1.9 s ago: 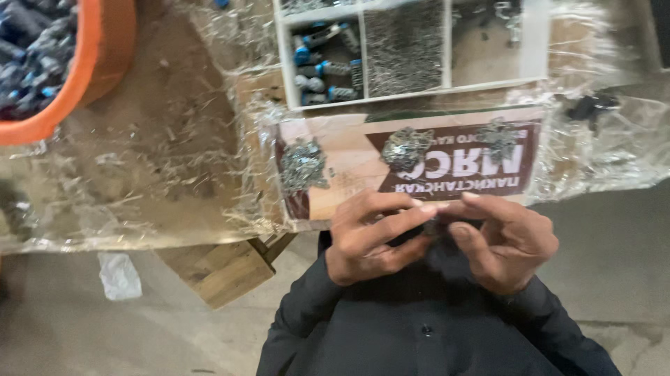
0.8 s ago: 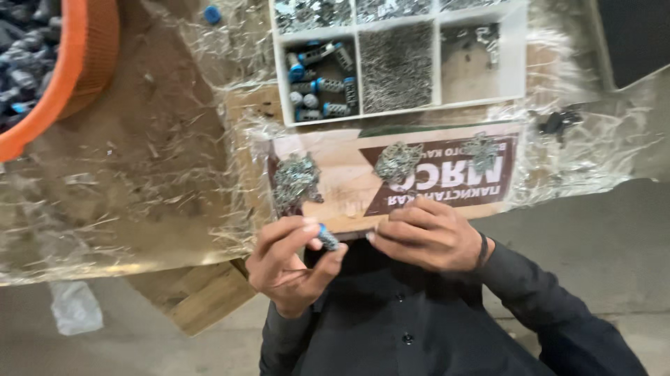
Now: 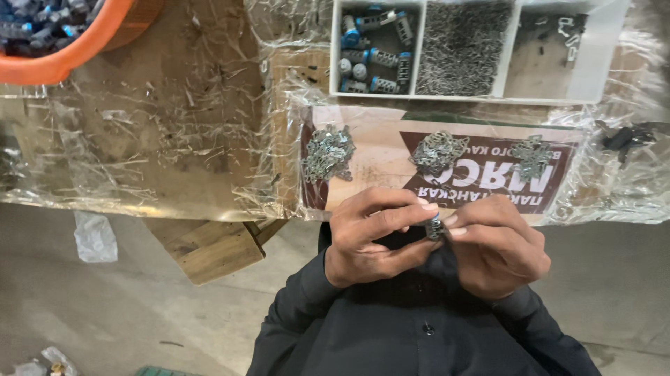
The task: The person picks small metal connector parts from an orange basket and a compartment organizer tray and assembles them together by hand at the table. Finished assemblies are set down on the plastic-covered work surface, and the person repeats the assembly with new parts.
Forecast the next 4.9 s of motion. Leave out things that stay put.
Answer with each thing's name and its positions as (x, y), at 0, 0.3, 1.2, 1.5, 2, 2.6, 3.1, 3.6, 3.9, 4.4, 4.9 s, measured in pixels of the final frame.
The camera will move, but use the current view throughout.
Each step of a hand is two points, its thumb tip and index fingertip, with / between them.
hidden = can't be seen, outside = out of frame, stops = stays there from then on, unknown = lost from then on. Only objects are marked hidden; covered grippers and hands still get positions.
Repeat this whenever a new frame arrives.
gray lock cylinder with blue cap: (433, 226) (442, 226) (300, 218) (328, 221) (422, 237) (432, 229) (437, 228) (426, 238) (417, 222) (453, 236) (453, 236)
left hand: (436, 238)/(428, 207) (441, 240)/(437, 208) (317, 229)/(285, 203) (340, 235)/(315, 208) (426, 250)/(420, 219) (434, 238)/(429, 217) (432, 232)/(440, 217) (429, 245)/(424, 223) (417, 233)/(411, 209) (449, 247)/(450, 223) (448, 244)/(453, 220)
right hand: (443, 222)/(457, 224) (446, 220)/(458, 220) (367, 218)/(367, 185) (387, 218)/(386, 198) (450, 225)/(457, 216) (452, 242)/(455, 228) (444, 230)/(451, 224) (455, 212)/(471, 198) (443, 225)/(451, 201) (490, 223)/(507, 219) (460, 232)/(476, 231)

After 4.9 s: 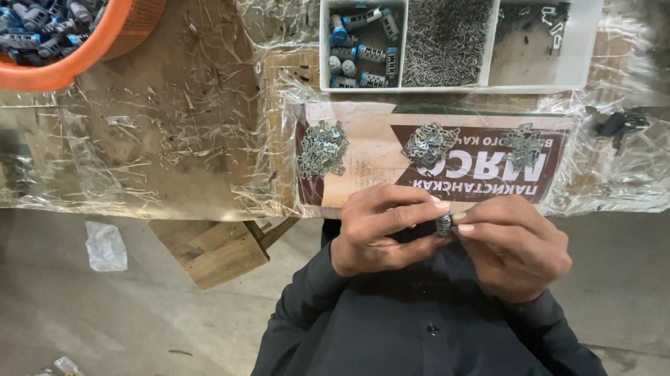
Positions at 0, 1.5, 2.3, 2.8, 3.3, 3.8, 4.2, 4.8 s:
gray lock cylinder with blue cap: (444, 223) (455, 204) (509, 224) hidden hidden hidden hidden hidden
gray lock cylinder with blue cap: (372, 54) (372, 54) (372, 54) (372, 54) (372, 54) (408, 77) (444, 100) (499, 135)
key with black head: hidden (506, 205) (523, 200) hidden hidden hidden hidden hidden
left hand: (441, 233)/(442, 206) (452, 212)/(459, 191) (421, 206)/(418, 191) (410, 184)/(401, 167) (418, 178)/(410, 161) (368, 78)/(382, 52) (389, 55)/(402, 28) (512, 165)/(543, 118)
right hand: (453, 222)/(467, 219) (505, 211)/(522, 193) (516, 172)/(504, 165) outside outside (639, 118)/(647, 105) outside (506, 160)/(519, 145)

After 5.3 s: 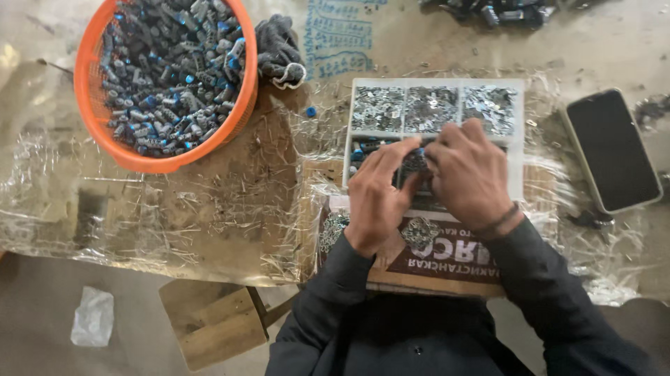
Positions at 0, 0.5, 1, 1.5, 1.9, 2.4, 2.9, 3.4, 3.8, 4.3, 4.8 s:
left hand: (427, 169)/(418, 139) (420, 169)/(410, 141) (419, 171)/(415, 145) (419, 167)/(409, 142) (419, 167)/(406, 141) (418, 168)/(403, 144) (417, 170)/(412, 148) (419, 174)/(411, 150) (421, 175)/(412, 150) (421, 175)/(414, 150) (416, 173)/(405, 146)
right hand: (425, 154)/(431, 152) (434, 154)/(431, 151) (429, 163)/(433, 155) (431, 143)/(438, 137) (433, 149)/(432, 145) (434, 155)/(442, 144) (431, 159)/(442, 149) (436, 157)/(453, 148) (441, 158)/(461, 152) (438, 162)/(452, 150) (431, 148)/(436, 144)

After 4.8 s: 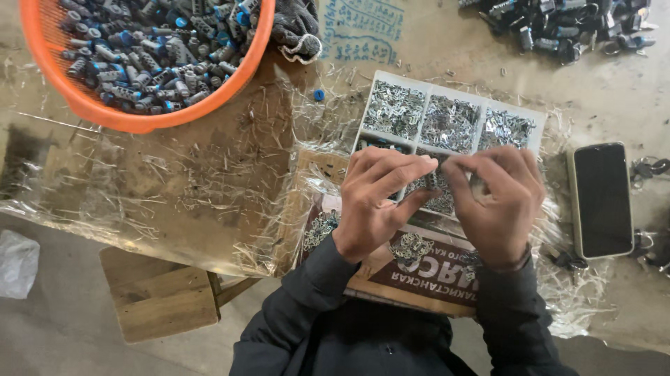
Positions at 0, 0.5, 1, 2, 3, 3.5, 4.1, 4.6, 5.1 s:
gray lock cylinder with blue cap: (431, 179) (428, 181) (428, 178) (430, 183) (432, 187) (434, 183) (431, 182) (432, 187) (450, 211)
left hand: (432, 194)/(430, 165) (428, 191)/(429, 165) (429, 192)/(431, 164) (432, 193)/(431, 165) (434, 196)/(432, 169) (432, 195)/(432, 165) (434, 193)/(431, 164) (430, 196)/(431, 169) (445, 224)/(448, 192)
right hand: (449, 169)/(455, 166) (443, 186)/(444, 179) (435, 179)/(442, 169) (442, 175)/(446, 174) (442, 178)/(450, 183) (438, 180)/(442, 168) (442, 175)/(443, 173) (441, 185)/(444, 183) (450, 227)/(465, 195)

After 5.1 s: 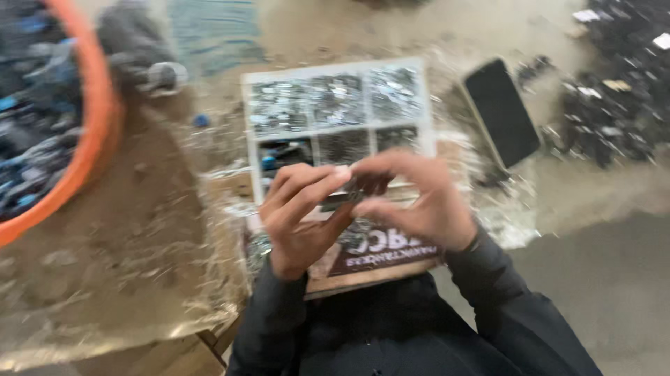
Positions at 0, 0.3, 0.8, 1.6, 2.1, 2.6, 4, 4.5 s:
gray lock cylinder with blue cap: (355, 190) (397, 233) (215, 290) (304, 307) (331, 303) (330, 299) (334, 297) (337, 294)
left hand: (360, 203)/(342, 175) (393, 247)/(401, 224) (243, 287)/(192, 291) (311, 312)/(295, 296) (340, 312)/(319, 289) (336, 310)/(322, 291) (343, 308)/(325, 284) (345, 304)/(327, 285)
right hand: (363, 204)/(365, 168) (398, 242)/(405, 217) (331, 291)/(325, 268) (349, 310)/(348, 304) (346, 292)/(350, 287) (340, 296)/(336, 276) (349, 291)/(353, 288) (356, 270)/(349, 259)

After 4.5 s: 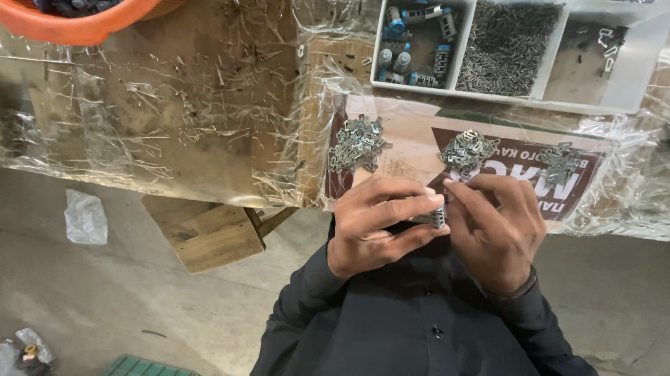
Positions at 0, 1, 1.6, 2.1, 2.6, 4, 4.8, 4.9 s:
gray lock cylinder with blue cap: (439, 215) (470, 217) (470, 206) (469, 225) (443, 188) (433, 183) (425, 195) (428, 205)
left hand: (441, 229)/(435, 200) (460, 222)/(467, 204) (451, 205)/(475, 204) (462, 235)/(475, 213) (437, 198)/(440, 173) (435, 186)/(428, 169) (435, 207)/(417, 182) (440, 215)/(422, 189)
right hand: (453, 198)/(453, 182) (484, 224)/(508, 216) (469, 213)/(488, 203) (513, 230)/(531, 236) (510, 197)/(532, 186) (444, 180)/(448, 169) (482, 235)/(508, 206) (478, 230)/(504, 197)

